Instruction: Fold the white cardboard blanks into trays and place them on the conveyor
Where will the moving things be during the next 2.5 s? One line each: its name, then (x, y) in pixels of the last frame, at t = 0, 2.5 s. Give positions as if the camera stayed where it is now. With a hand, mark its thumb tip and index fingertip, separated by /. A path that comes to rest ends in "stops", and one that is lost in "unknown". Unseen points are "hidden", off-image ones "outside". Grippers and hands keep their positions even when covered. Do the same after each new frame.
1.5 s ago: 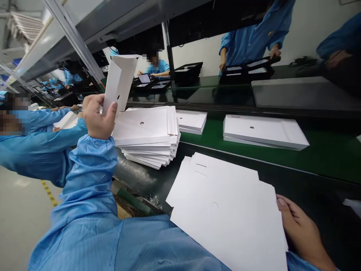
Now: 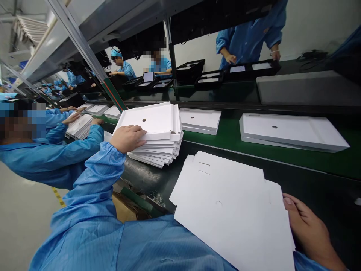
folded white cardboard tray: (146, 122) (154, 126)
left hand: (145, 140)/(146, 133) (155, 114)/(165, 108)

